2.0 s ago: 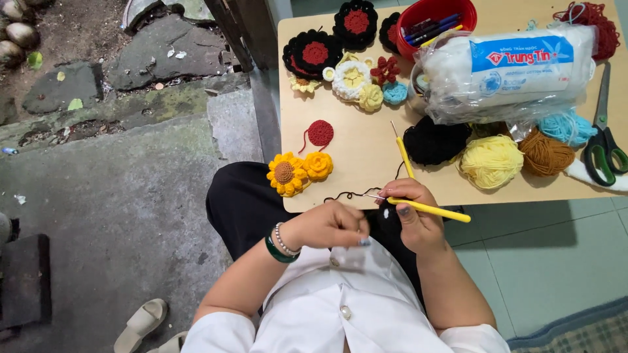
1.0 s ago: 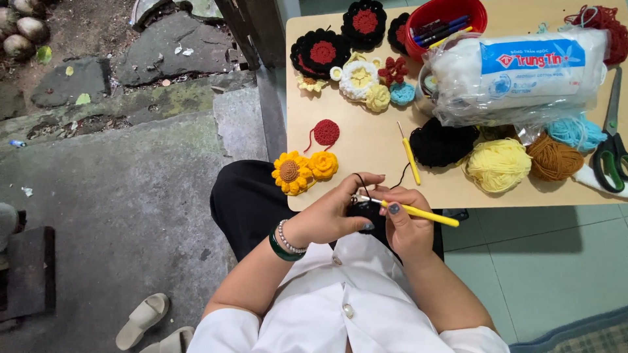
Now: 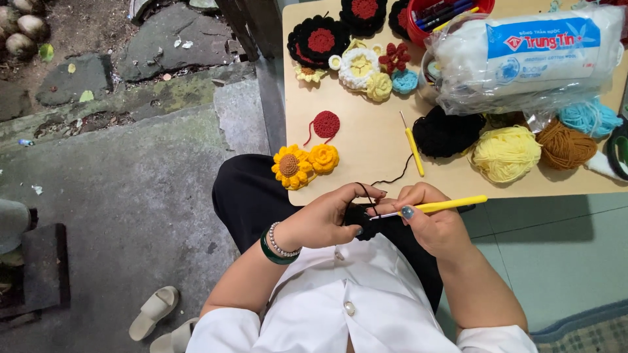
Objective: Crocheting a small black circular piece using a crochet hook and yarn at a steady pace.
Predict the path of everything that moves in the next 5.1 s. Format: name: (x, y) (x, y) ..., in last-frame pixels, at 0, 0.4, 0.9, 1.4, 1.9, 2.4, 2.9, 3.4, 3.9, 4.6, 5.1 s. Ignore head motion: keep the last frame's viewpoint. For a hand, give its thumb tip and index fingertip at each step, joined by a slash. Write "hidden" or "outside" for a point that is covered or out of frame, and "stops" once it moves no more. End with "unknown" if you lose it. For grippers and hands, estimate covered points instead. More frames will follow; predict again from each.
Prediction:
yellow-handled crochet hook: (430, 208) (431, 210) (433, 240) (430, 234) (430, 227) (428, 222) (420, 249) (437, 217) (433, 222) (397, 267) (391, 258)
left hand: (358, 229)/(380, 193) (357, 233)/(380, 198) (360, 232)/(376, 194) (366, 224)/(377, 192) (364, 223)/(378, 191) (363, 221)/(378, 188) (367, 221)/(369, 184) (373, 221)/(373, 192) (369, 216)/(370, 194) (375, 219)/(362, 192) (377, 228)/(372, 188)
right hand: (400, 208)/(395, 212) (405, 213)/(401, 215) (396, 229)/(392, 225) (412, 229)/(406, 225) (405, 223)/(402, 220) (401, 217)/(396, 216) (390, 229)/(386, 223) (419, 209)/(417, 212) (413, 216)/(409, 215) (379, 244)/(382, 237) (375, 222)/(371, 239)

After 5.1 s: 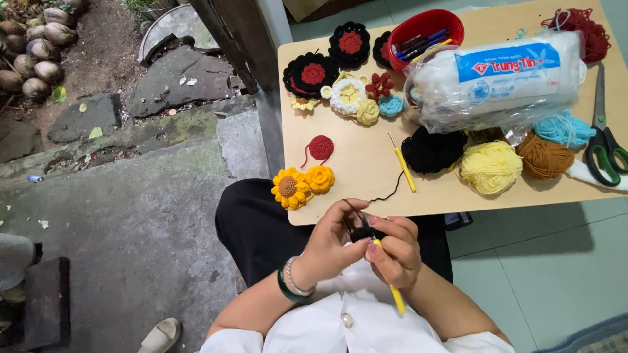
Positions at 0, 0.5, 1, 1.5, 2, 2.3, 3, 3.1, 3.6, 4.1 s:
yellow-handled crochet hook: (387, 269) (394, 277) (404, 278) (393, 282) (409, 276) (415, 239) (398, 222) (396, 220) (407, 227) (415, 236)
small black crochet circle with working yarn: (364, 233) (355, 233) (356, 236) (356, 240) (352, 230) (352, 225) (348, 221) (349, 221) (351, 238) (350, 248)
left hand: (372, 240)/(365, 202) (359, 239)/(364, 216) (353, 244)/(373, 212) (352, 246)/(372, 215) (348, 238)/(365, 213) (354, 235)/(368, 200) (355, 222)/(357, 189) (358, 223)/(362, 192) (355, 235)/(366, 203) (354, 245)/(371, 215)
right hand: (370, 235)/(366, 251) (372, 254)/(377, 255) (389, 268)/(383, 260) (374, 262)/(379, 263) (384, 266)/(377, 259) (397, 235)/(391, 237) (388, 212)/(383, 212) (387, 213)/(380, 212) (391, 225)/(383, 222) (392, 238)/(387, 233)

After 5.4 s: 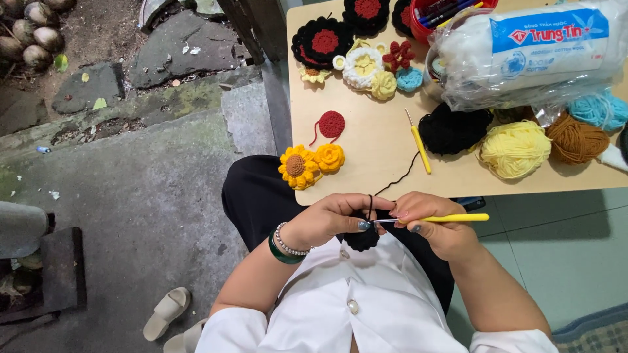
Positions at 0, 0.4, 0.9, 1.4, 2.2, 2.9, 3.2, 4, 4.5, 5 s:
yellow-handled crochet hook: (431, 220) (434, 221) (433, 218) (433, 226) (432, 231) (437, 231) (439, 231) (430, 217) (417, 208) (417, 205)
small black crochet circle with working yarn: (361, 234) (361, 236) (363, 236) (368, 236) (368, 242) (366, 248) (365, 249) (368, 242) (368, 218) (365, 210)
left hand: (367, 225)/(388, 205) (367, 229)/(387, 206) (368, 228)/(387, 206) (374, 239)/(387, 199) (372, 242)/(389, 204) (370, 246)/(391, 212) (369, 248)/(391, 215) (372, 244)/(390, 204) (376, 219)/(380, 191) (377, 214)/(368, 173)
right hand: (410, 223)/(401, 221) (411, 225)/(402, 225) (407, 223)/(402, 216) (406, 226)/(403, 218) (414, 236)/(407, 233) (417, 239)/(409, 236) (418, 239)/(410, 238) (412, 221)/(405, 222) (412, 203)/(407, 207) (404, 197)/(403, 198)

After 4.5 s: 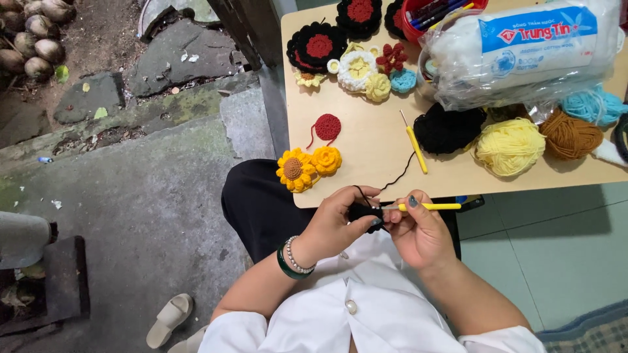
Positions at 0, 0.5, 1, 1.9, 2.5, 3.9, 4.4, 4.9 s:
yellow-handled crochet hook: (414, 207) (414, 203) (406, 213) (419, 219) (432, 226) (426, 215) (408, 224) (410, 222)
small black crochet circle with working yarn: (365, 218) (362, 210) (362, 207) (366, 217) (365, 230) (368, 235) (369, 204) (368, 211)
left hand: (373, 219)/(376, 191) (374, 214)/(364, 174) (374, 210)/(345, 175) (375, 228)/(348, 170) (372, 240)/(359, 177) (376, 256)/(385, 198) (376, 223)/(344, 178) (369, 219)/(347, 165)
right hand: (409, 202)/(405, 206) (401, 196)/(400, 197) (392, 203)/(390, 208) (402, 218)/(399, 211) (410, 228)/(407, 222) (408, 223)/(406, 228) (397, 218)/(394, 221) (397, 214)/(398, 216)

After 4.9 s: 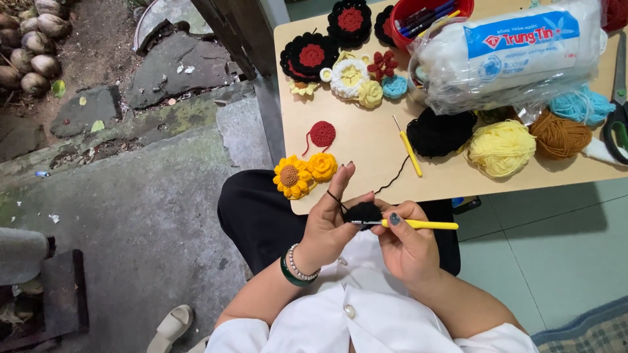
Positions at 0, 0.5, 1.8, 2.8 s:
yellow-handled crochet hook: (405, 224) (394, 219) (392, 193) (383, 212)
small black crochet circle with working yarn: (363, 215) (364, 199) (353, 206) (345, 226)
left hand: (365, 223)/(341, 169) (365, 206)/(344, 176) (362, 218)/(341, 159) (338, 191)/(355, 188)
right hand: (393, 217)/(393, 218) (373, 211)/(368, 211) (383, 186)/(372, 189) (367, 217)/(362, 220)

